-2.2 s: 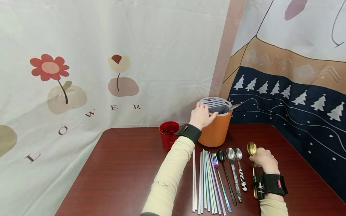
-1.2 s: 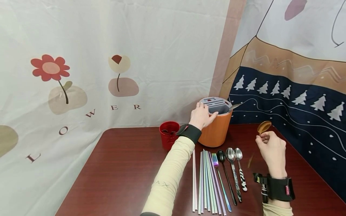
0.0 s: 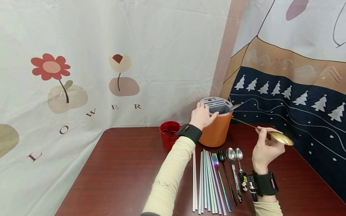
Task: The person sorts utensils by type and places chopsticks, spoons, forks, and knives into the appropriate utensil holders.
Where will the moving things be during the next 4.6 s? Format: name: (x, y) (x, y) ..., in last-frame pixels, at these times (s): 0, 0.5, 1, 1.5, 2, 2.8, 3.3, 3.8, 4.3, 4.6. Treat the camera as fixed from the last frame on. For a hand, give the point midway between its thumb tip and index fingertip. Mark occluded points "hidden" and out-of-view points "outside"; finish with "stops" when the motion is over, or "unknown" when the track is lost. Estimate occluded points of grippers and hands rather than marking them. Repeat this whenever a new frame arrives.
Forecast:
gold spoon: (262, 130) (260, 129) (256, 119) (245, 106) (234, 105) stops
right hand: (268, 127) (266, 128) (260, 115) (247, 104) (231, 109) (232, 111) (234, 121) (234, 132) (240, 153) (243, 164)

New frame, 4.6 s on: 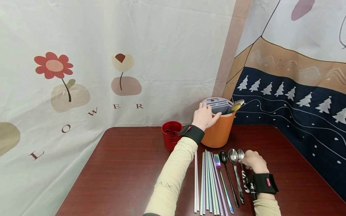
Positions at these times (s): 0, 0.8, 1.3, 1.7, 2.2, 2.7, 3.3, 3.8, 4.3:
small spoon with black-and-white spotted handle: (243, 172) (245, 172) (246, 172) (250, 172) (248, 170) (249, 162) (249, 151) (250, 144) (252, 135)
right hand: (246, 165) (245, 168) (246, 168) (249, 168) (249, 166) (252, 160) (253, 148) (255, 140) (259, 135)

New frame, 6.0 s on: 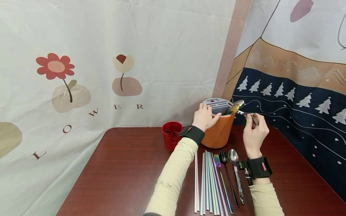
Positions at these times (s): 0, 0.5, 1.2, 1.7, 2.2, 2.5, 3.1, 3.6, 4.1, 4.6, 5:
small spoon with black-and-white spotted handle: (247, 116) (240, 108) (233, 108) stops
silver spoon with marbled handle: (237, 176) (237, 176) (237, 176) (237, 176) (237, 176) (237, 176) (237, 176) (239, 177) (239, 172) (242, 164) (242, 155)
right hand: (252, 114) (245, 107) (242, 111) (243, 128) (240, 143) (239, 155) (236, 167) (238, 169) (239, 164) (243, 158) (244, 149)

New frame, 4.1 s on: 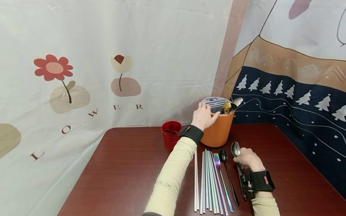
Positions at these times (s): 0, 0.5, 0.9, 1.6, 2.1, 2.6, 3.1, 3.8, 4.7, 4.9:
silver spoon with marbled handle: (240, 170) (242, 163) (242, 153) (245, 140) (251, 133) (254, 130) (258, 130) (259, 131) (252, 125) (251, 123)
right hand: (239, 163) (243, 156) (244, 148) (250, 136) (255, 132) (259, 129) (263, 127) (264, 128) (255, 122) (253, 119)

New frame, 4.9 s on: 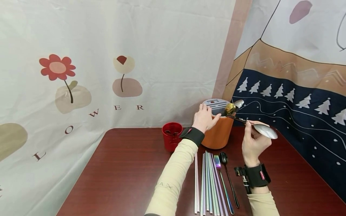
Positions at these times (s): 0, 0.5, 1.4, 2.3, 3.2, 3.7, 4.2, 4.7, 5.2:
silver spoon with marbled handle: (251, 124) (242, 113) (234, 109) (230, 108) stops
black spoon: (230, 179) (230, 179) (230, 179) (230, 179) (230, 179) (232, 178) (233, 173) (234, 160) (236, 148)
right hand: (253, 120) (246, 110) (236, 117) (232, 141) (228, 168) (229, 168) (232, 165) (235, 153) (240, 141)

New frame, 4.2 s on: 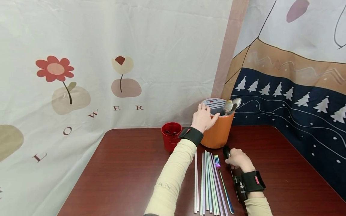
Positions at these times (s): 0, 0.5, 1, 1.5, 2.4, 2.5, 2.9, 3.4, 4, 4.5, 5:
black spoon: (232, 172) (233, 159) (235, 147) (239, 138) (251, 133) (251, 132) (251, 133) (249, 131) (247, 131) (245, 125) (240, 113)
right hand: (231, 165) (234, 152) (239, 141) (245, 135) (257, 129) (258, 129) (256, 130) (256, 130) (253, 130) (249, 122) (243, 111)

